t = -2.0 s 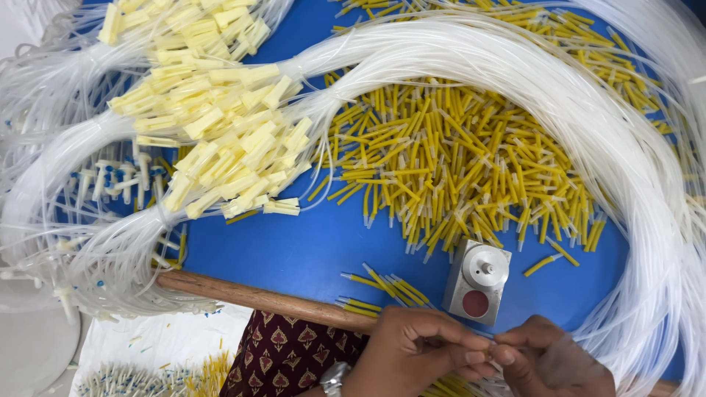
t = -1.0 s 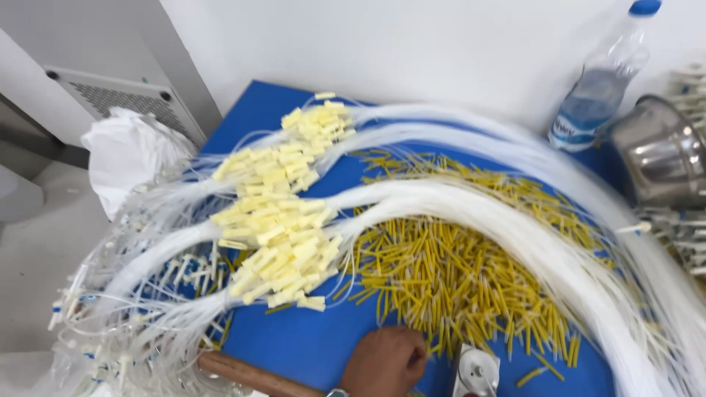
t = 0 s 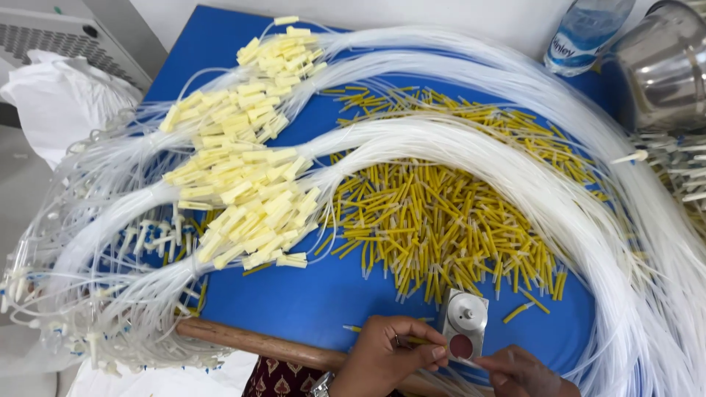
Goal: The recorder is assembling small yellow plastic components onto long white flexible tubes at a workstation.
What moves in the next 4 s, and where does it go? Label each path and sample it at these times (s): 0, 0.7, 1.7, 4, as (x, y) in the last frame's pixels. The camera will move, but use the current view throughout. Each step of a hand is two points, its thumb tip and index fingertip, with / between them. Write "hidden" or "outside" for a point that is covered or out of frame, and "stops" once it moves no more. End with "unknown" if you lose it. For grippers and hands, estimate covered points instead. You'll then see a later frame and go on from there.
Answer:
bundle of long white tubes: (507, 168) (515, 161) (511, 160) (522, 158)
small yellow connector: (419, 342) (460, 370) hidden hidden
left hand: (439, 352)/(444, 346) (450, 370)/(459, 365) (453, 373)/(455, 366) unknown
right hand: (500, 376)/(488, 364) (472, 374)/(479, 377) (462, 384)/(456, 388) (493, 383)/(480, 334)

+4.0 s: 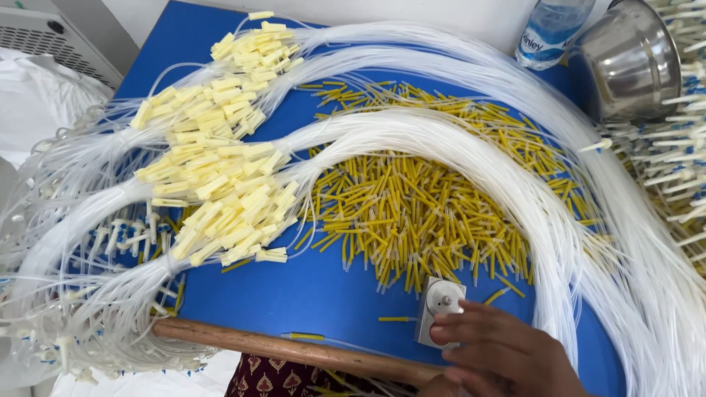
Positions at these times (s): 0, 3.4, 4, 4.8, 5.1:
small yellow connector: (394, 319) hidden (394, 323) (438, 374) (440, 380)
right hand: (467, 377)/(454, 330) outside/(467, 388) (468, 378)/(475, 369) (469, 392)/(472, 384) (468, 395)/(470, 396)

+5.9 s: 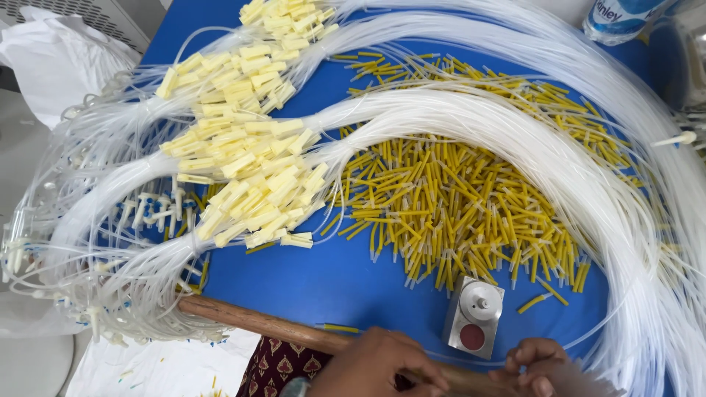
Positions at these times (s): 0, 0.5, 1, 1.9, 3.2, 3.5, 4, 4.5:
small yellow connector: hidden (425, 288) (459, 348) (490, 363) hidden hidden hidden hidden
small yellow connector: hidden hidden hidden hidden (449, 344) (482, 371) hidden hidden
left hand: (439, 387)/(444, 378) (414, 296)/(406, 291) (454, 354)/(452, 339) (479, 366)/(485, 357) (463, 363)/(465, 348) (473, 369)/(488, 367) (484, 372)/(488, 361) (414, 296)/(410, 286)
right hand: (523, 371)/(514, 356) (507, 358)/(516, 355) (490, 355)/(506, 328) (496, 376)/(481, 373) (504, 382)/(508, 368) (501, 380)/(507, 374) (490, 377)/(486, 374) (497, 366)/(508, 366)

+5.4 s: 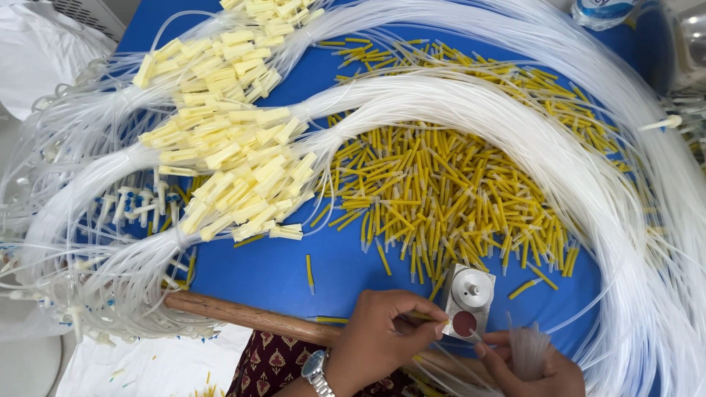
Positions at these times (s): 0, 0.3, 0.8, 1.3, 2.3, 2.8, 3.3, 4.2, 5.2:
small yellow connector: (419, 316) (439, 335) (470, 350) hidden hidden hidden hidden hidden hidden
small yellow connector: hidden hidden hidden hidden (466, 356) (485, 364) hidden hidden hidden
small yellow connector: hidden hidden hidden hidden hidden hidden hidden (434, 290) (482, 346)
left hand: (442, 327)/(443, 317) (453, 341)/(460, 336) (466, 351)/(474, 346) (445, 374)/(450, 362) (467, 359)/(466, 351) (475, 363)/(486, 360) (479, 362)/(486, 353) (431, 301)/(429, 289) (472, 344)/(479, 340)
right hand: (480, 347)/(488, 339) (489, 354)/(495, 349) (487, 355)/(493, 350) (522, 375)/(504, 365) (500, 361)/(505, 352) (499, 371)/(498, 366) (491, 370)/(475, 364) (492, 340)/(501, 332) (490, 359)/(481, 345)

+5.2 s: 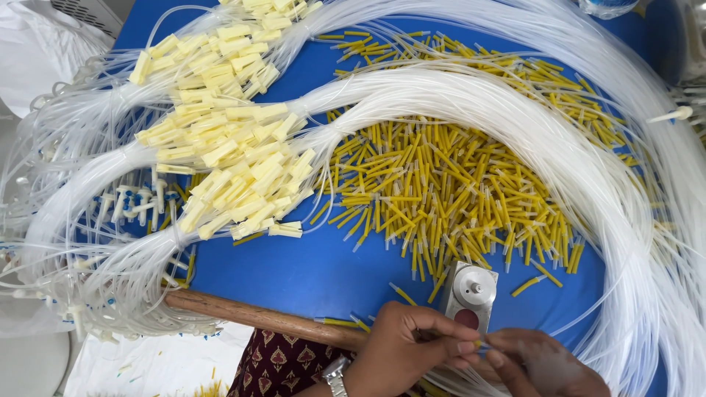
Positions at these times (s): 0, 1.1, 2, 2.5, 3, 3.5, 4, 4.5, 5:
small yellow connector: hidden (436, 317) (480, 352) hidden hidden hidden hidden hidden hidden
small yellow connector: hidden hidden hidden hidden (451, 316) (479, 358) hidden hidden hidden
small yellow connector: hidden hidden hidden hidden (394, 265) (394, 265) (394, 265) (395, 266) (421, 310)
left hand: (465, 342)/(472, 338) (452, 342)/(452, 336) (472, 354)/(477, 348) (405, 236)/(399, 228) (440, 318)/(441, 307) (467, 357)/(477, 350) (467, 351)/(476, 343) (380, 291)/(393, 285) (429, 317)/(424, 305)
right hand: (486, 355)/(478, 340) (489, 360)/(493, 350) (486, 369)/(483, 372) (483, 348)/(486, 332) (484, 341)/(483, 328) (507, 362)/(504, 358) (496, 356)/(494, 340) (490, 346)/(485, 337) (491, 342)/(501, 332)

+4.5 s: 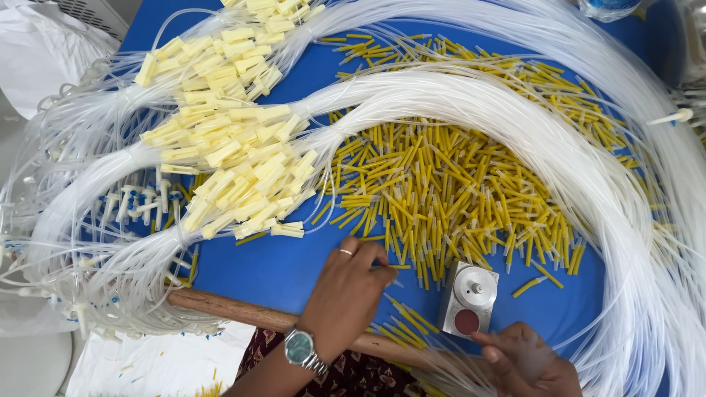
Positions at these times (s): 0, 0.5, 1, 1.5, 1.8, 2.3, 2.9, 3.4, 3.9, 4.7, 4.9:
small yellow connector: (397, 267) (423, 310) (461, 342) (473, 355) hidden hidden hidden hidden hidden hidden hidden
small yellow connector: hidden hidden (395, 281) (395, 281) (395, 281) (395, 281) (395, 281) (395, 281) (435, 300) (473, 362) hidden
left hand: (382, 292)/(395, 286) (431, 318)/(425, 306) (448, 341)/(454, 335) (458, 350)/(469, 347) (464, 353)/(471, 346) (459, 361)/(468, 356) (450, 342)/(444, 332) (434, 349)/(428, 330) (420, 311)/(422, 302) (461, 360)/(474, 357) (462, 351)/(472, 346)
right hand: (491, 349)/(486, 340) (492, 345)/(502, 336) (501, 352)/(501, 343) (495, 352)/(495, 346) (480, 353)/(490, 358) (471, 368)/(458, 367) (465, 348)/(475, 331) (481, 366)/(487, 364) (474, 340)/(481, 328) (486, 376)/(492, 385) (485, 362)/(476, 360)

